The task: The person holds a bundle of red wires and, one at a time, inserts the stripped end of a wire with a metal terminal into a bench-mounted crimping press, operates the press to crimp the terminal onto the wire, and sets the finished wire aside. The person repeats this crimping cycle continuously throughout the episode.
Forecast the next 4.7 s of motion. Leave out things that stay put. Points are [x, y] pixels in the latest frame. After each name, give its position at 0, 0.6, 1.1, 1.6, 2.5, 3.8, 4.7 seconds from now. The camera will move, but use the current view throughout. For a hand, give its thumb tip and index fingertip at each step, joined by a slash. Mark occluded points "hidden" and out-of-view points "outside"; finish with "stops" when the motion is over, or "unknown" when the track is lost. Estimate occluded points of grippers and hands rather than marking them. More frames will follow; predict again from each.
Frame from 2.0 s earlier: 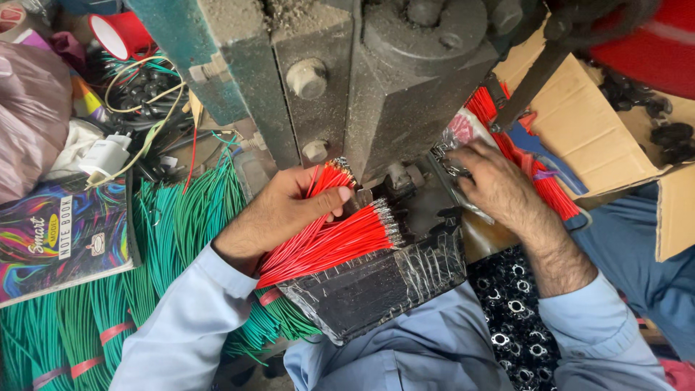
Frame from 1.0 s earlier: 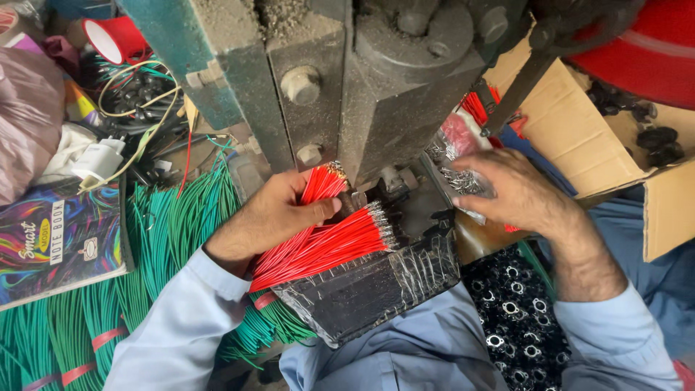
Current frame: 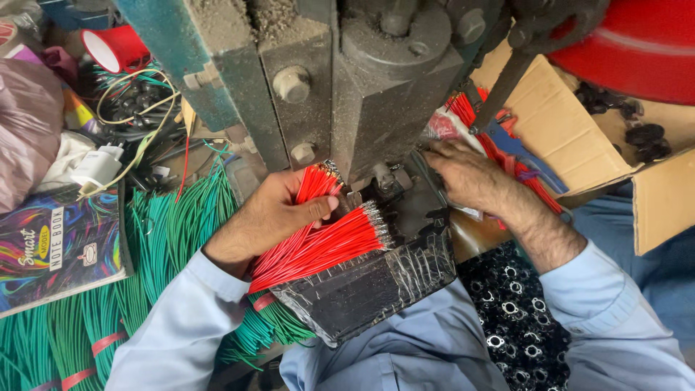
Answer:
clear plastic bag of metal terminals: [451, 147] [450, 164] [456, 156] stops
handful of small metal terminals: hidden [448, 168] [415, 221] [407, 229] stops
right hand: [434, 186]/[424, 158] [449, 159]/[441, 149] [426, 229]/[413, 220] [432, 213]/[418, 207] [425, 217]/[423, 209] [422, 221]/[418, 213] [390, 195]/[383, 189]

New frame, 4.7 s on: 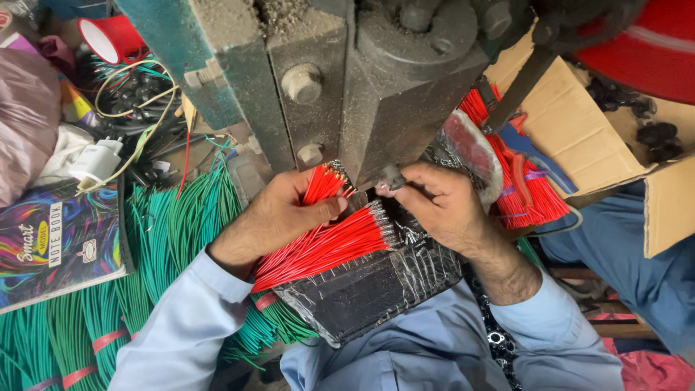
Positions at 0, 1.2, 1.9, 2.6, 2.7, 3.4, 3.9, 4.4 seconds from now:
right hand: [395, 193]/[388, 187] [407, 200]/[399, 193] [419, 195]/[410, 187] [374, 193]/[382, 197] [376, 193]/[383, 194] [409, 211]/[402, 202] [379, 191]/[380, 189] [373, 194]/[379, 192]

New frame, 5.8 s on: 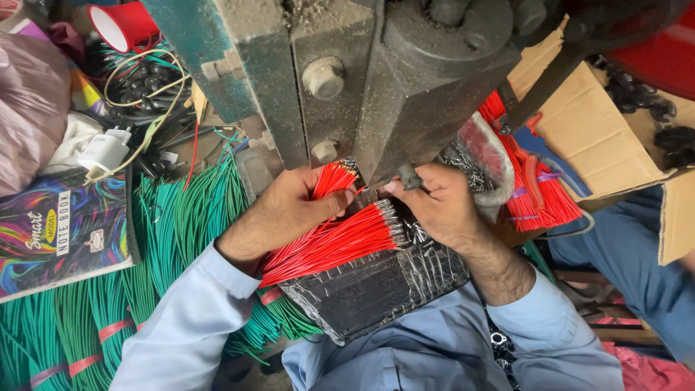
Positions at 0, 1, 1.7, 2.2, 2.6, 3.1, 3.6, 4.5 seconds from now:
left hand: [348, 200]/[354, 201] [350, 197]/[353, 199] [349, 197]/[349, 201] [350, 197]/[347, 207] [351, 200]/[351, 204] [353, 202]/[353, 203] [352, 200]/[349, 204] [356, 212]/[355, 208]
right hand: [389, 189]/[392, 187] [453, 211]/[444, 197] [408, 188]/[402, 182] [385, 192]/[390, 193] [392, 202]/[386, 194] [428, 222]/[426, 214] [413, 187]/[404, 181] [407, 208]/[399, 201]

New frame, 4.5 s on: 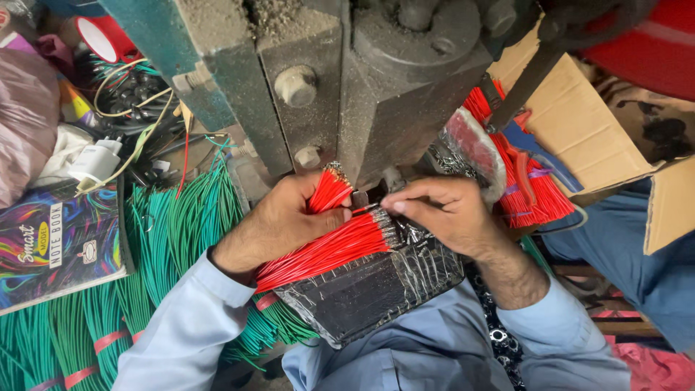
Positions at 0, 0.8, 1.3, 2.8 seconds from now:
left hand: [350, 214]/[348, 211] [342, 204]/[342, 206] stops
right hand: [400, 208]/[392, 202] [412, 187]/[407, 180] [377, 194]/[383, 195] [378, 192]/[385, 194]

